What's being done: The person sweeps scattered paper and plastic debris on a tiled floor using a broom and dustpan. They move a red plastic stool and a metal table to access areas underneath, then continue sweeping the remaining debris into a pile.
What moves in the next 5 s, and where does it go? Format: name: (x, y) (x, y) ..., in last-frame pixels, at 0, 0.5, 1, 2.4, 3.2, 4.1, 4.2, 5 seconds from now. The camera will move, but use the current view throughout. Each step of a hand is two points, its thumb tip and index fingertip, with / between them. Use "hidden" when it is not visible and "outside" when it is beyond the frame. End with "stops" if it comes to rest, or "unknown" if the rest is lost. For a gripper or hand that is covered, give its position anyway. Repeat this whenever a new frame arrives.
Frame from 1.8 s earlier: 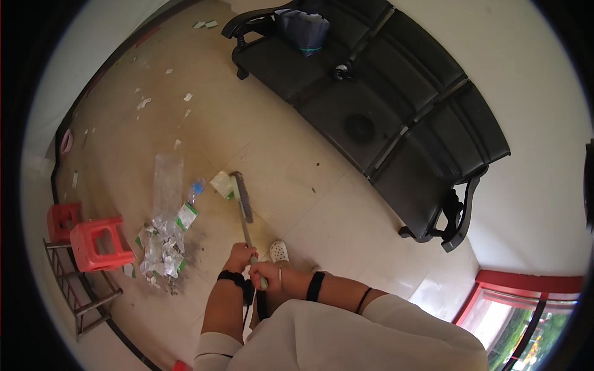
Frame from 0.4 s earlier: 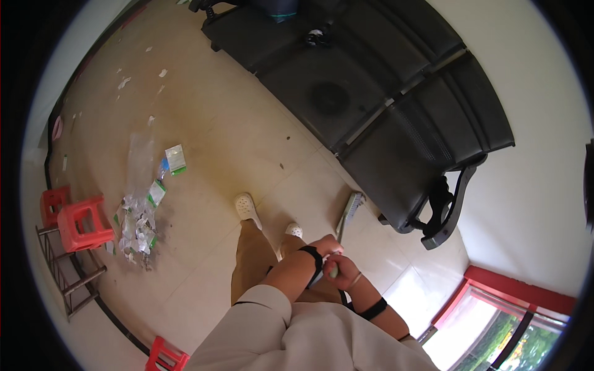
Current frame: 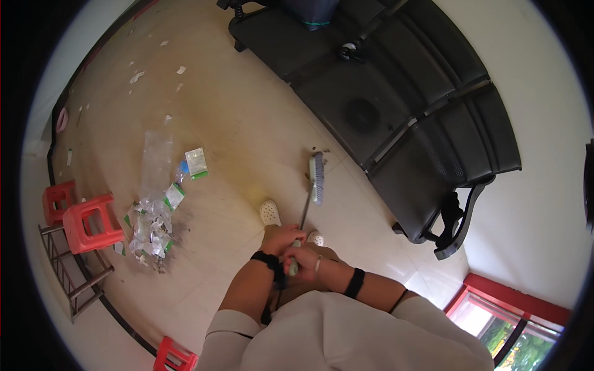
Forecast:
pale green broom with metal handle: (307, 204) (209, 182) (284, 185) (257, 140) (246, 136) (212, 146) (214, 144) (336, 179)
left hand: (304, 234)/(303, 236) (225, 208)/(226, 207) (321, 216)/(321, 217) (254, 180)/(257, 182) (290, 167)/(290, 170) (237, 164)/(238, 167) (238, 161)/(239, 164) (323, 211)/(323, 208)
right hand: (284, 253)/(288, 254) (216, 233)/(220, 235) (339, 249)/(331, 251) (227, 205)/(228, 208) (295, 190)/(295, 193) (225, 179)/(227, 181) (227, 175)/(227, 178) (293, 216)/(292, 218)

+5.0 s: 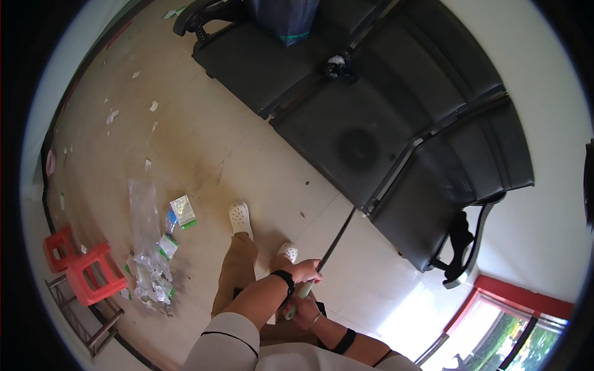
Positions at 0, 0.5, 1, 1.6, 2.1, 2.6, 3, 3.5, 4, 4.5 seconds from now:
pale green broom with metal handle: (334, 243) (312, 195) (279, 147) (242, 153) (209, 182) (309, 235) (206, 227) (125, 215) (147, 157) (226, 132)
green and white foil packet: (183, 211) (183, 211) (183, 211) (183, 211) (183, 211) (183, 211) (183, 211) (179, 216) (158, 220) (158, 220)
clear and blue plastic wrapper: (172, 219) (172, 219) (172, 219) (172, 219) (172, 219) (172, 219) (172, 219) (169, 219) (156, 232) (156, 232)
orange snack wrapper: hidden hidden hidden (207, 106) (166, 148) (186, 150) stops
left hand: (323, 277)/(323, 271) (302, 217)/(306, 210) (269, 167)/(271, 156) (247, 207)/(246, 203) (253, 233)/(250, 228) (335, 254)/(335, 256) (229, 245)/(232, 253) (164, 225)/(162, 229) (199, 167)/(202, 168) (265, 147)/(268, 150)
right hand: (290, 296)/(289, 298) (276, 224)/(271, 223) (253, 194)/(261, 195) (248, 248)/(254, 245) (261, 276)/(263, 276) (319, 281)/(318, 285) (201, 278)/(205, 281) (143, 241)/(148, 248) (176, 200)/(172, 210) (235, 144)/(233, 147)

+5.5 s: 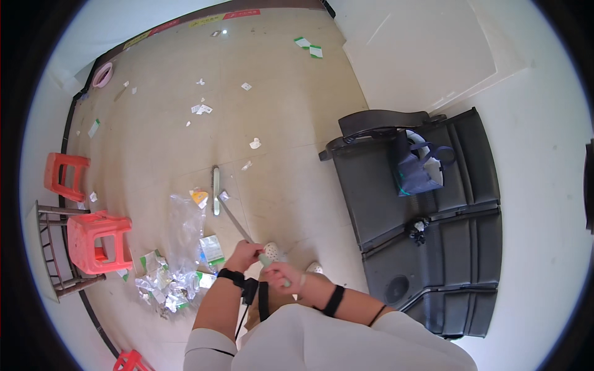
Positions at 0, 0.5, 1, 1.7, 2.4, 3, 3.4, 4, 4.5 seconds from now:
pale green broom with metal handle: (234, 221) (324, 216) (316, 200) (259, 193) (209, 347) (226, 348) (218, 319) (221, 299) (241, 356)
green and white foil packet: (213, 249) (213, 249) (213, 249) (213, 249) (213, 249) (213, 249) (213, 249) (226, 187) (216, 159)
green and white foil packet: (207, 280) (207, 280) (207, 280) (207, 280) (207, 280) (207, 280) (207, 273) (219, 220) (233, 173)
clear and blue plastic wrapper: (203, 256) (203, 256) (203, 256) (203, 256) (203, 256) (203, 256) (203, 256) (211, 178) (229, 150)
long clear plastic bag: (187, 230) (187, 230) (187, 230) (187, 230) (187, 230) (187, 230) (187, 230) (179, 219) (181, 218)
orange snack wrapper: (199, 198) (184, 192) stops
left hand: (263, 247)/(261, 247) (341, 242)/(339, 246) (319, 223)/(318, 228) (277, 213)/(278, 215) (228, 336)/(231, 335) (242, 332)/(248, 331) (248, 305)/(250, 306) (250, 294)/(253, 296) (254, 343)/(262, 342)
right hand: (267, 268)/(276, 271) (334, 263)/(334, 267) (312, 233)/(314, 234) (285, 241)/(290, 239) (246, 353)/(249, 352) (242, 353)/(245, 353) (249, 329)/(253, 330) (254, 337)/(259, 341) (262, 361)/(266, 362)

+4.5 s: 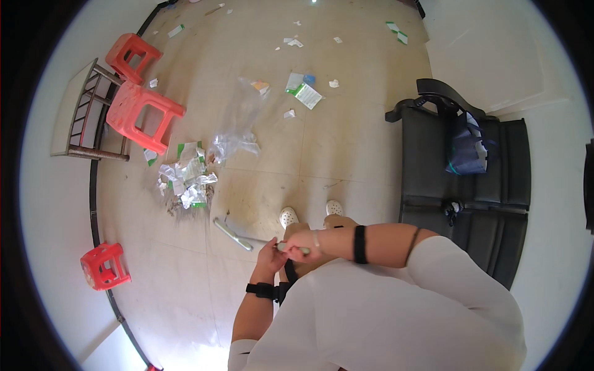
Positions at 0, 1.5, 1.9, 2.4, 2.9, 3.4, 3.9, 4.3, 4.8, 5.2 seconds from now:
pale green broom with metal handle: (255, 241) (300, 271) (311, 277) (373, 182) (362, 170) (211, 266) (194, 261) (193, 202) (223, 131) (223, 140)
long clear plastic bag: (239, 119) (239, 119) (239, 119) (239, 119) (239, 119) (239, 119) (239, 119) (239, 119) (254, 114) (280, 90)
orange snack wrapper: (261, 87) (261, 87) (261, 87) (261, 87) (261, 87) (261, 87) (261, 87) (261, 87) (261, 87) (267, 57)
heap of crumpled silver and green wrappers: (187, 177) (187, 177) (187, 177) (187, 177) (187, 177) (187, 177) (187, 177) (185, 174) (183, 143) (186, 141)
left hand: (275, 237)/(285, 239) (324, 271)/(330, 271) (331, 270)/(337, 268) (391, 188)/(393, 192) (379, 196)/(378, 200) (241, 265)/(245, 265) (214, 258)/(217, 258) (220, 207)/(223, 209) (252, 148)/(254, 152) (245, 169)/(246, 172)
right hand: (282, 249)/(287, 250) (328, 288)/(333, 287) (331, 283)/(334, 281) (401, 202)/(406, 204) (388, 220)/(392, 221) (246, 287)/(249, 285) (206, 269)/(207, 269) (211, 213)/(213, 214) (240, 152)/(243, 155) (229, 192)/(232, 197)

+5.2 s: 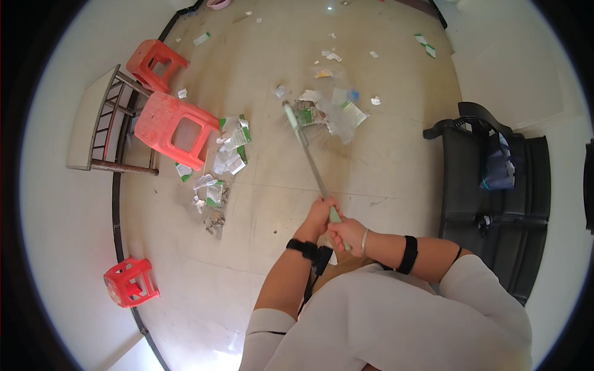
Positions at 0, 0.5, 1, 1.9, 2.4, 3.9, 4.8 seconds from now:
pale green broom with metal handle: (315, 170) (259, 301) (291, 272) (314, 215) (217, 292) (185, 248) (209, 177)
heap of crumpled silver and green wrappers: (227, 153) (227, 153) (227, 153) (227, 153) (227, 153) (227, 153) (234, 129)
left hand: (335, 200)/(336, 202) (279, 295)/(285, 293) (318, 271)/(323, 271) (333, 238)/(333, 238) (234, 285)/(239, 282) (214, 262)/(217, 263) (241, 190)/(244, 191)
right hand: (330, 227)/(334, 232) (277, 309)/(282, 310) (317, 285)/(323, 286) (340, 265)/(345, 270) (232, 295)/(236, 294) (197, 281)/(200, 285) (230, 197)/(230, 200)

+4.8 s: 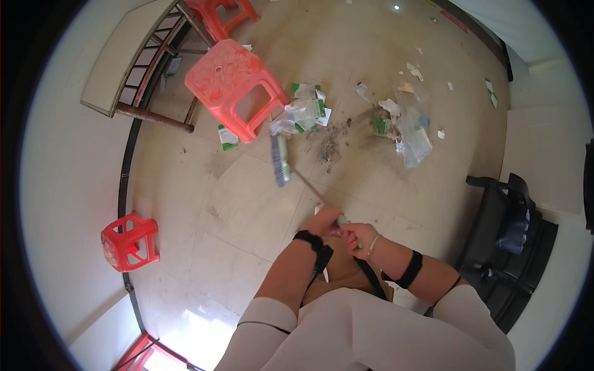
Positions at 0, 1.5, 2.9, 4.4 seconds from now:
pale green broom with metal handle: (308, 186) (295, 122) (201, 217) (205, 181)
large faded red plastic stool: (234, 86) (236, 81) (160, 235) (157, 236)
heap of crumpled silver and green wrappers: (303, 110) (337, 86) stops
left hand: (342, 211)/(343, 212) (201, 95)/(214, 91) (146, 258)/(153, 249) (237, 195)/(237, 199)
right hand: (343, 225)/(343, 229) (294, 186)/(289, 193) (217, 312)/(220, 307) (227, 213)/(228, 217)

